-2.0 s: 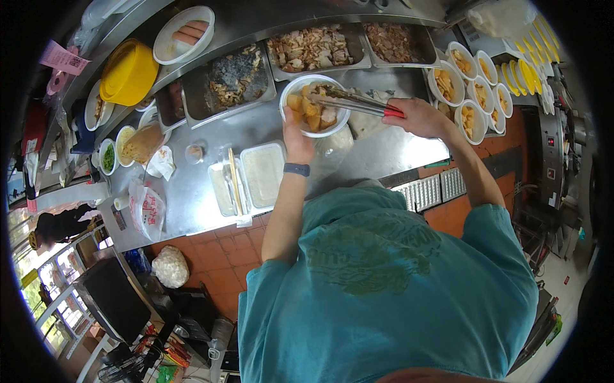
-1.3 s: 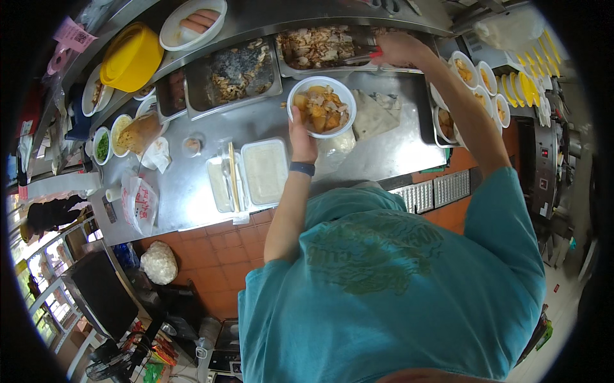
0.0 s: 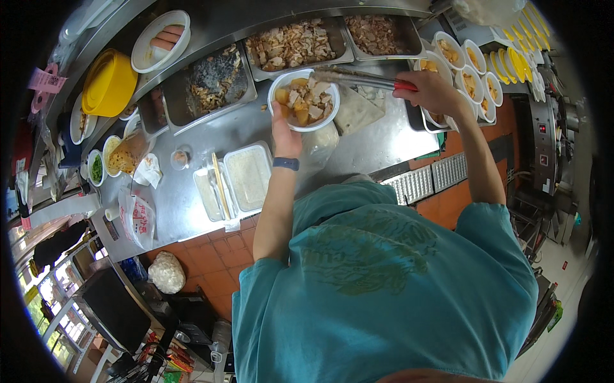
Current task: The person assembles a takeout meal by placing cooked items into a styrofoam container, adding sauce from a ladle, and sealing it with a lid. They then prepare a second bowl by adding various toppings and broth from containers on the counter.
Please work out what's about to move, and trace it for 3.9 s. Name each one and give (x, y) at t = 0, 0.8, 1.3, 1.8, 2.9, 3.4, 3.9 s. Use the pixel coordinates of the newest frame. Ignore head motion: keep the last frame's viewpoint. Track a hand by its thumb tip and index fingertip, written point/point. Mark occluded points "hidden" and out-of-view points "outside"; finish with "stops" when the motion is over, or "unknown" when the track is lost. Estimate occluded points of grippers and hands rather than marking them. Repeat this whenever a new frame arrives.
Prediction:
white plastic bowl of potatoes and meat: (303, 101) (304, 107) (312, 112) (314, 111) (324, 111) (342, 96) (345, 94)
metal tongs with red handles: (365, 79) (371, 97) (387, 70) (377, 96) (372, 42) (410, 62) (409, 77)
left hand: (274, 103)/(285, 95) (275, 110)/(283, 103) (282, 109)/(287, 104) (285, 108)/(289, 103) (294, 108)/(303, 103) (314, 91)/(324, 86) (317, 88)/(329, 86)
right hand: (397, 92)/(398, 84) (403, 100)/(408, 94) (412, 85)/(417, 74) (405, 110)/(412, 107) (383, 57)/(393, 51) (416, 73)/(420, 85) (430, 98)/(436, 94)

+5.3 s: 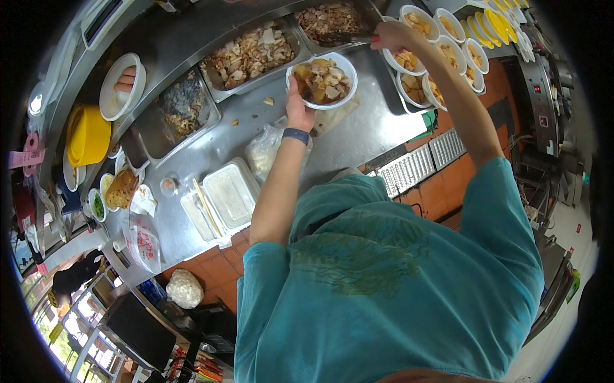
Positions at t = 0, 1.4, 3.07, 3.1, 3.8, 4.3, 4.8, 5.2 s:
white plastic bowl of potatoes and meat: (321, 80) (222, 193) (196, 210) (196, 210) (193, 202) (196, 203) (195, 206) (193, 209)
metal tongs with red handles: (353, 39) (211, 104) (181, 96) (182, 95) (197, 94) (191, 100) (185, 106) (202, 112)
left hand: (290, 78)/(305, 73) (191, 221)/(201, 195) (176, 240)/(183, 220) (176, 240)/(183, 220) (171, 230)/(179, 210) (174, 229)/(182, 209) unknown
right hand: (374, 45)/(390, 46) (227, 97)/(222, 76) (186, 99)/(191, 91) (190, 97)/(192, 91) (213, 89)/(211, 87) (200, 100)/(204, 98) (192, 100)/(206, 96) (213, 98)/(214, 83)

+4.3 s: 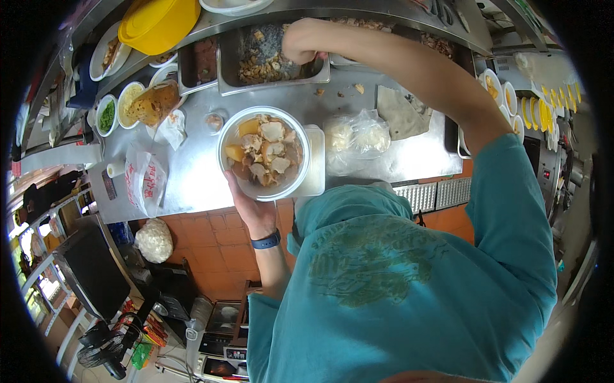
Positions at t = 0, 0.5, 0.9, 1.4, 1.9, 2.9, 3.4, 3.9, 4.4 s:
white plastic bowl of potatoes and meat: (263, 153) (258, 157) (254, 159) (257, 157) (237, 122) (235, 123) (234, 123) (258, 101) (275, 265)
metal tongs with red handles: (297, 47) (291, 49) (303, 64) (276, 65) (294, 48) (294, 70) (298, 54) (371, 61) (392, 43)
right hand: (314, 52)/(317, 54) (303, 48)/(320, 53) (324, 59)/(328, 45) (295, 66)/(292, 49) (323, 57)/(321, 43) (308, 70)/(317, 53) (326, 61)/(328, 51) (413, 93)/(420, 86) (394, 47)/(400, 33)

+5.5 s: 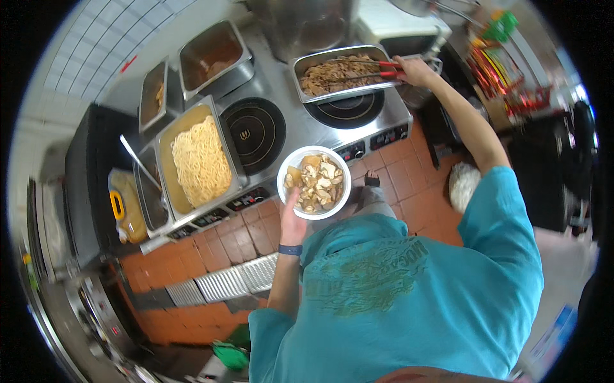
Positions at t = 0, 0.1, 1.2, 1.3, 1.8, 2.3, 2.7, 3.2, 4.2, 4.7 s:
white plastic bowl of potatoes and meat: (314, 182) (319, 176) (341, 130) (343, 127) (344, 127) (342, 128) (340, 129) (337, 133) (335, 135) (311, 106)
metal tongs with red handles: (365, 70) (363, 64) (381, 71) (378, 89) (384, 64) (393, 55) (397, 83) (400, 64) (365, 75) (373, 73)
right hand: (401, 77)/(396, 58) (394, 72)/(385, 58) (421, 92)/(427, 99) (419, 105)/(423, 102) (411, 72)/(410, 61) (427, 70)/(422, 60) (430, 100)/(425, 86) (421, 77)/(422, 66) (385, 79)/(381, 65) outside

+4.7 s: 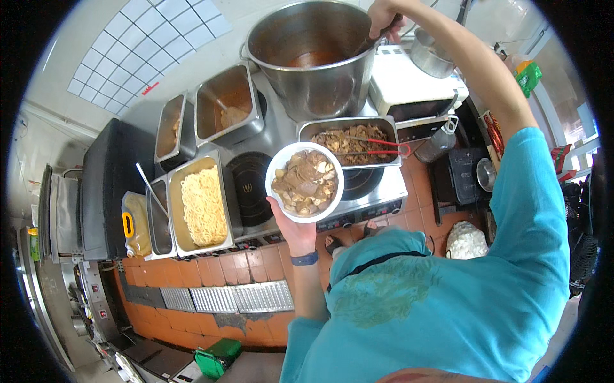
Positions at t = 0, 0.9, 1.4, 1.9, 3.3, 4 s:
white plastic bowl of potatoes and meat: (304, 182) (296, 147) (292, 127) (297, 108) (294, 114) hidden
long metal ladle: (372, 40) (331, 53) (340, 40) (385, 25) (393, 42) (348, 46)
right hand: (360, 35)/(379, 37) (361, 45)/(375, 45) (413, 35)/(426, 46) (491, 34)/(495, 46) (510, 95)/(508, 81) (392, 37)/(396, 30)

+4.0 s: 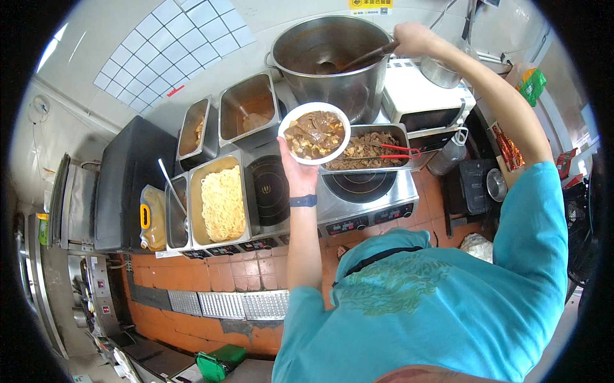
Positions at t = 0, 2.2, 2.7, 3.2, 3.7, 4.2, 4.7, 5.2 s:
white plastic bowl of potatoes and meat: hidden (305, 325) outside outside outside outside stops

